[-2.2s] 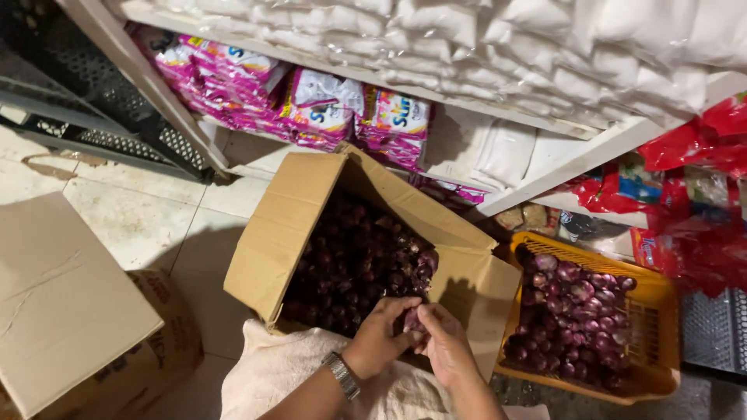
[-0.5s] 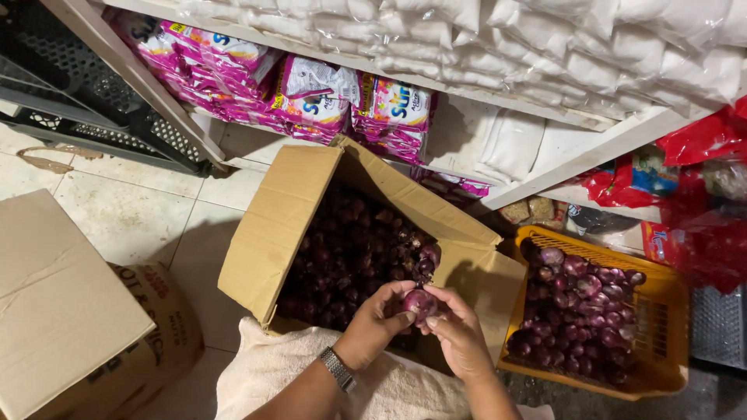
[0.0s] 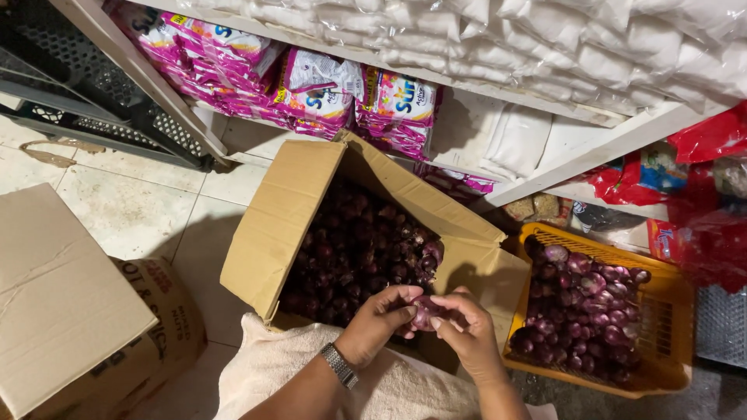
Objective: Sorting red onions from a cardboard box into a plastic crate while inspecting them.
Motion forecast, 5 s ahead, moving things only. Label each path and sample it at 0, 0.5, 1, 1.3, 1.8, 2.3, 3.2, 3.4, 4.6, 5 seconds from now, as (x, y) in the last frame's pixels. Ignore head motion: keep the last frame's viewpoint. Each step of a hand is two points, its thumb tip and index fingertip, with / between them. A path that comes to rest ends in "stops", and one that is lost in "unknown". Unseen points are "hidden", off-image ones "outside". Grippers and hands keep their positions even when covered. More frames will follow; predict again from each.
red onion: (425, 313) (424, 319) (422, 319) (422, 315) (396, 364) (364, 409) outside outside outside outside
brown cloth: hidden hidden hidden hidden (430, 411) (430, 411) outside outside hidden hidden
left hand: (413, 309)/(421, 291) (413, 312)/(421, 299) (413, 310)/(418, 297) (412, 310)/(417, 295) (406, 375)/(409, 348) (360, 414)/(371, 391) outside outside outside outside
right hand: (434, 323)/(433, 303) (432, 324)/(433, 313) (429, 323)/(432, 314) (431, 321)/(431, 311) (477, 357)/(481, 343) unknown

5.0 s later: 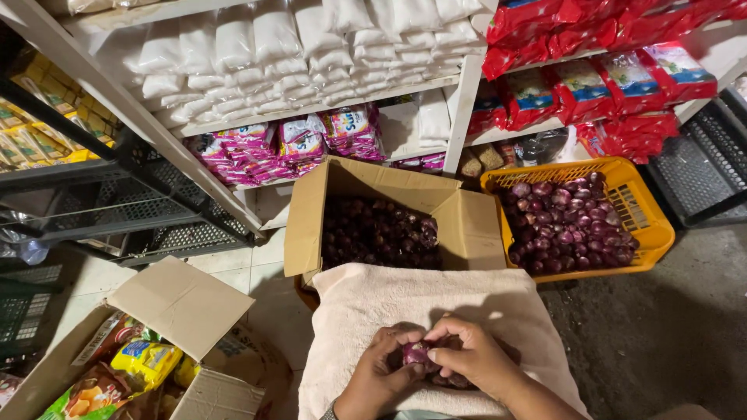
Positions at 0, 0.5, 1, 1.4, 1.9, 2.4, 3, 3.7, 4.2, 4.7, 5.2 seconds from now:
left hand: (422, 370)/(422, 336) (418, 372)/(421, 343) (409, 376)/(417, 342) (413, 378)/(417, 343) (415, 377)/(417, 340) (412, 371)/(418, 333) (411, 373)/(416, 337) (404, 362)/(407, 327) (404, 359)/(409, 326) (410, 365)/(419, 331) (405, 370)/(421, 337)
right hand: (430, 354)/(423, 344) (438, 354)/(431, 348) (429, 382)/(426, 357) (427, 383)/(427, 365) (434, 374)/(421, 350) (417, 381)/(406, 344) (416, 385)/(407, 348) (422, 366)/(418, 328) (416, 379)/(417, 338) (418, 380)/(404, 335) (419, 382)/(406, 345)

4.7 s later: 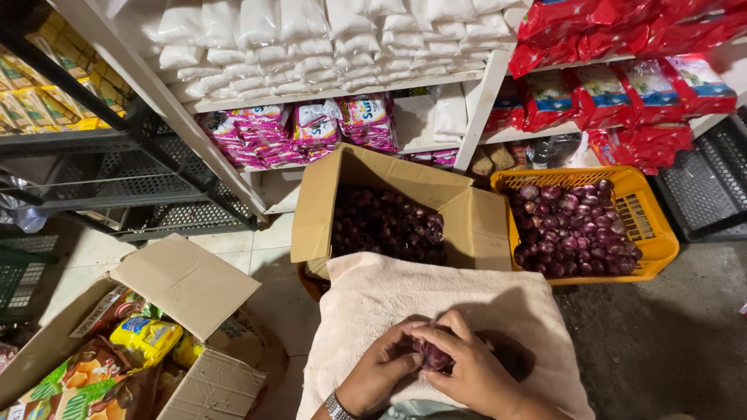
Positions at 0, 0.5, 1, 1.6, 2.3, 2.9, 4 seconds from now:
red onion: (432, 352) (431, 356) (434, 344) (432, 239) (422, 242) stops
left hand: (418, 360)/(428, 326) (412, 364)/(430, 332) (412, 350)/(424, 322) (420, 245)/(417, 233) (400, 235)/(400, 231) (399, 231)/(401, 224) (403, 236)/(406, 232)
right hand: (425, 375)/(414, 329) (426, 377)/(414, 340) (423, 365)/(419, 328) (424, 255)/(425, 231) (418, 258)/(419, 233) (428, 233)/(418, 228) (419, 242)/(419, 234)

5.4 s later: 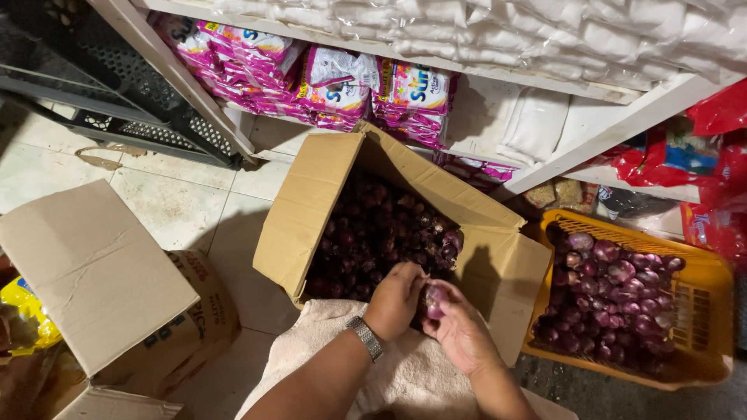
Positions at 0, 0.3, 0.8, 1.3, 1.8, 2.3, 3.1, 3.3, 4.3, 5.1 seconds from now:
red onion: (435, 300) (439, 295) (441, 302) (437, 302) (449, 299) (456, 301) (446, 301) (447, 298) (444, 302) (596, 308)
left hand: (419, 282)/(423, 277) (418, 290)/(427, 272) (430, 290)/(430, 287) (406, 275)/(409, 273) (432, 305)/(435, 276) (418, 288)/(421, 284) (421, 290)/(423, 286) (416, 290)/(422, 281) (427, 309)/(428, 294) (424, 340)/(436, 317)
right hand: (442, 305)/(434, 288) (436, 316)/(438, 278) (430, 317)/(432, 286) (449, 313)/(447, 292) (450, 312)/(452, 290) (467, 302)/(460, 286) (460, 287)/(445, 289) (465, 285)/(445, 285) (456, 290)/(440, 284) (594, 302)/(590, 300)

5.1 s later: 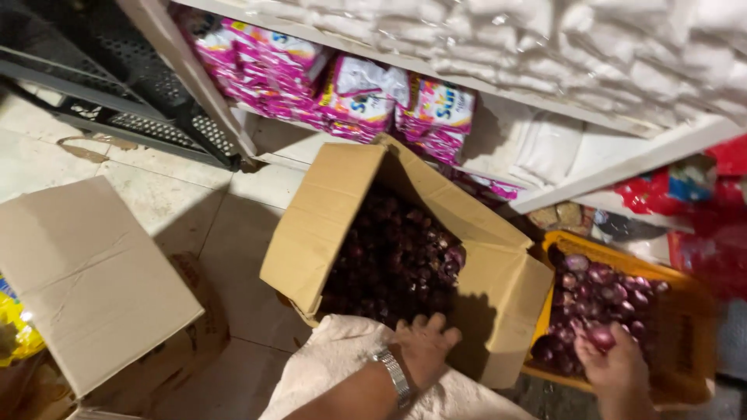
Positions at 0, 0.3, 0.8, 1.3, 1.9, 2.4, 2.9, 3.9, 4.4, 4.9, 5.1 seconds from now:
red onion: hidden hidden hidden (473, 293) (476, 325) (467, 321) (471, 328) (447, 300) (461, 314) (473, 320) (475, 318)
left hand: (438, 365)/(450, 342) (442, 375)/(451, 350) (434, 380)/(443, 354) (438, 328)/(444, 322) (471, 346)/(477, 306) (471, 339)/(475, 301) (467, 328)/(476, 323) (444, 298)/(459, 286) (454, 330)/(464, 288) (468, 335)/(470, 306) (464, 329)/(462, 309)
right hand: (599, 332)/(594, 328) (569, 290)/(561, 278) (361, 249)/(360, 239) (486, 292)/(470, 282) (491, 320)/(479, 308) (484, 323)/(478, 311) (497, 321)/(496, 313) (489, 326)/(488, 321) (449, 322)/(451, 305) (486, 314)/(468, 313) (491, 307)/(471, 311)

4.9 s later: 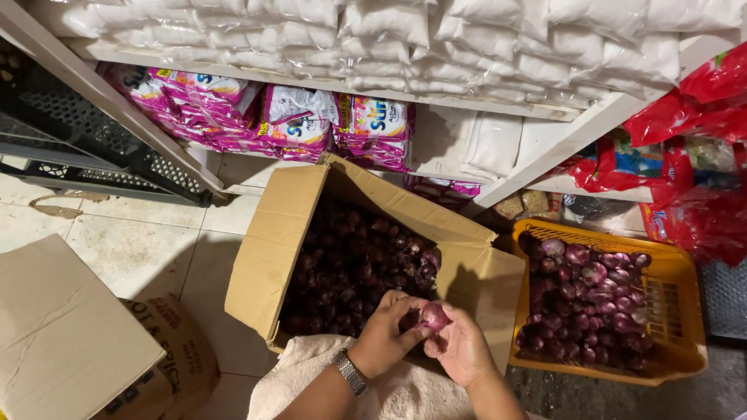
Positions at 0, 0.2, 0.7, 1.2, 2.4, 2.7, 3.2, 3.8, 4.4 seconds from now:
red onion: (433, 316) (435, 314) (435, 313) (434, 313) (428, 313) (427, 315) (427, 316) (428, 315) (601, 320)
left hand: (427, 332)/(426, 303) (423, 326)/(420, 307) (423, 324)/(418, 317) (417, 316)/(416, 319) (412, 314)/(413, 303) (418, 319)/(416, 299) (412, 320)/(417, 301) (416, 334)/(418, 302) (416, 332)/(422, 319)
right hand: (446, 309)/(431, 310) (449, 301)/(433, 307) (438, 314)/(432, 296) (437, 314)/(430, 296) (432, 324)/(430, 300) (434, 328)/(429, 302) (425, 333)/(424, 306) (443, 307)/(429, 308) (602, 314)/(604, 302)

